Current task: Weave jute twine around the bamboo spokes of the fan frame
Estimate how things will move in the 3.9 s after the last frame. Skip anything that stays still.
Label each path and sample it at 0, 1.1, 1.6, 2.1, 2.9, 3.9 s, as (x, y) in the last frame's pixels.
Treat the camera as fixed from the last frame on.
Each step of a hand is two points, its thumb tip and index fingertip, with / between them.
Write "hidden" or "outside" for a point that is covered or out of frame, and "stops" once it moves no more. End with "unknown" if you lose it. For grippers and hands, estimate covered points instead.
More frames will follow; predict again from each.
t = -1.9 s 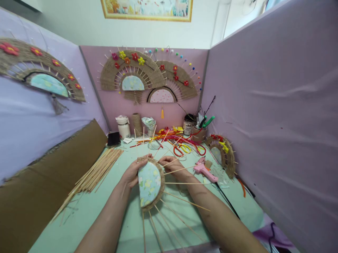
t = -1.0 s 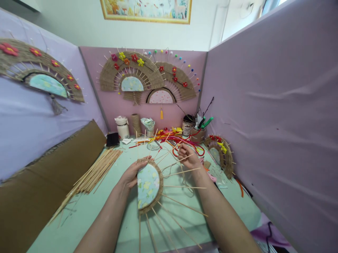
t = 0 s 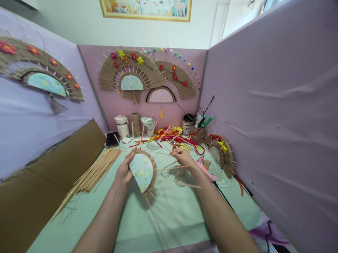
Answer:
semicircular fan frame with bamboo spokes: (144, 171) (151, 177) (154, 174) (148, 168) (144, 168) (139, 168)
strand of jute twine: (173, 171) (174, 183) (177, 188) (178, 192) (171, 186) (171, 169)
left hand: (137, 154)/(137, 148) (146, 158)/(146, 153) (151, 162)/(156, 160) (145, 163)/(152, 158) (138, 163)/(146, 156) (135, 160)/(143, 154)
right hand: (170, 152)/(172, 154) (159, 164)/(158, 163) (160, 163)/(161, 163) (162, 162)/(162, 163) (164, 164)/(164, 166) (181, 145)/(182, 146)

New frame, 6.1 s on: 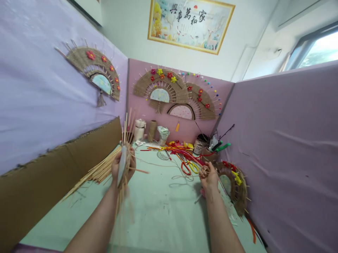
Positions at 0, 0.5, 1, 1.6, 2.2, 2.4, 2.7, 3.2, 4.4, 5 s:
semicircular fan frame with bamboo spokes: (124, 165) (144, 168) (157, 175) (161, 174) (155, 172) (147, 166) (137, 162) (134, 160) (155, 168) (155, 168)
strand of jute twine: (185, 179) (171, 184) (175, 188) (177, 184) (178, 188) (178, 185) (186, 181) (183, 185) (176, 189) (175, 184)
left hand: (124, 152)/(130, 145) (140, 157)/(147, 154) (153, 163)/(159, 163) (160, 170)/(164, 164) (151, 171)/(161, 159) (145, 167)/(152, 154) (137, 162)/(140, 150) (134, 159)/(134, 148) (152, 164)/(157, 159) (158, 166)/(163, 164)
right hand: (207, 161)/(204, 163) (181, 181)/(175, 168) (171, 173)/(169, 166) (175, 170)/(172, 166) (171, 174)/(169, 174) (172, 172)/(171, 171) (191, 162)/(190, 161) (188, 165)/(187, 163) (171, 171)/(169, 171) (171, 172)/(169, 172)

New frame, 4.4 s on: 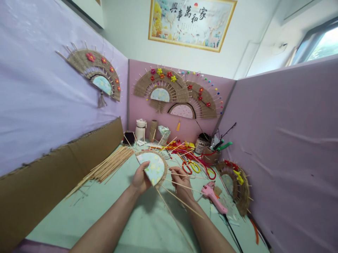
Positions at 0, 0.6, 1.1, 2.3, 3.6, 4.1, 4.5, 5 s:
semicircular fan frame with bamboo spokes: (155, 167) (155, 167) (152, 165) (138, 156) (144, 159) (141, 156) (138, 157) (151, 162)
strand of jute twine: (176, 188) (174, 183) (173, 176) (187, 187) (181, 184) (182, 188) (170, 178) (183, 183)
left hand: (152, 163)/(157, 159) (158, 165)/(163, 163) (160, 173)/(163, 160) (149, 162)/(150, 151) (153, 164)/(158, 161) (152, 162)/(153, 154) (151, 160)/(150, 153) (159, 166)/(161, 161)
right hand: (171, 170)/(169, 170) (171, 171)/(168, 171) (169, 174)/(165, 170) (189, 166)/(189, 166) (161, 199)/(160, 200) (183, 179)/(184, 187) (171, 204)/(171, 208) (166, 183)/(166, 188)

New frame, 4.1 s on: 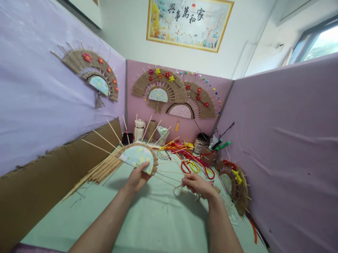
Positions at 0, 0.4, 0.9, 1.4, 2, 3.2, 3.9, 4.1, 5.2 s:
semicircular fan frame with bamboo spokes: (139, 157) (136, 158) (149, 163) (153, 167) (143, 159) (159, 172) (158, 172) (158, 171) (154, 168)
strand of jute twine: (181, 189) (168, 179) (181, 183) (176, 179) (178, 187) stops
left hand: (150, 163)/(151, 155) (149, 161)/(148, 154) (157, 167)/(159, 162) (162, 172)/(165, 167) (153, 165)/(154, 161) (164, 181)/(168, 178) (163, 181)/(169, 178) (162, 179)/(167, 176) (158, 175)/(163, 173)
right hand: (181, 180)/(183, 187) (169, 206)/(169, 209) (165, 184)/(164, 189) (179, 167)/(178, 170) (178, 169)/(180, 170) (189, 165)/(191, 166) unknown

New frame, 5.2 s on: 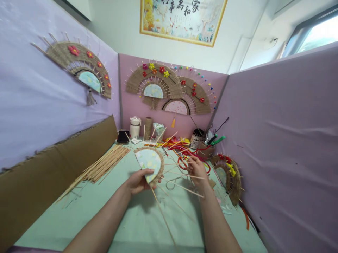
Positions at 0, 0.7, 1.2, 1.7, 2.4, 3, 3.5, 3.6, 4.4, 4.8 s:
semicircular fan frame with bamboo spokes: (151, 164) (159, 172) (158, 171) (148, 162) (144, 159) (138, 156) (139, 156) (140, 157) (144, 162) (144, 162)
strand of jute twine: (173, 181) (178, 174) (177, 174) (175, 179) (177, 179) (169, 174) (169, 174) (169, 174) (168, 182) (183, 174)
pink hot glue gun: (202, 192) (202, 192) (202, 192) (202, 192) (202, 192) (202, 192) (213, 185) (215, 185) (219, 190) (219, 190)
left hand: (155, 171)/(160, 169) (158, 184)/(170, 179) (156, 183)/(166, 173) (149, 170)/(155, 162) (146, 169)/(153, 157) (142, 165)/(147, 153) (143, 165)/(147, 152) (143, 165)/(147, 152) (144, 171)/(154, 160) (144, 170)/(153, 161)
right hand: (188, 158)/(191, 158) (183, 159)/(186, 159) (183, 159)/(186, 158) (194, 158)/(193, 156) (193, 157)/(193, 156) (173, 169)/(174, 165) (215, 189)/(216, 186) (217, 188)/(219, 184) (179, 167)/(178, 165) (197, 157)/(197, 156)

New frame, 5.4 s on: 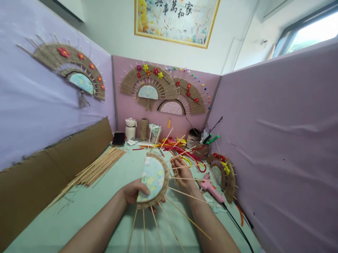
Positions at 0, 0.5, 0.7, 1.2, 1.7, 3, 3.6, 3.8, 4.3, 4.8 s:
semicircular fan frame with bamboo spokes: (154, 179) (152, 174) (149, 175) (150, 179) (146, 171) (157, 186) (153, 191) stops
strand of jute twine: (172, 173) (170, 169) (170, 170) (171, 170) (176, 175) (174, 169) (168, 169) (169, 170) (174, 173) (181, 175)
left hand: (147, 194)/(162, 185) (149, 177)/(161, 173) (146, 180)/(159, 171) (144, 188)/(161, 173) (143, 179)/(156, 164) (151, 194)/(171, 184) (154, 176)/(165, 181) (153, 178)/(166, 181) (151, 181)/(166, 173) (152, 180)/(167, 177)
right hand: (175, 160)/(177, 158) (174, 161)/(177, 158) (174, 162)/(176, 159) (176, 159)/(177, 159) (185, 158)/(187, 158) (175, 161)/(177, 156) (167, 165)/(169, 160) (168, 165)/(170, 159) (180, 160)/(182, 156) (200, 155)/(202, 153)

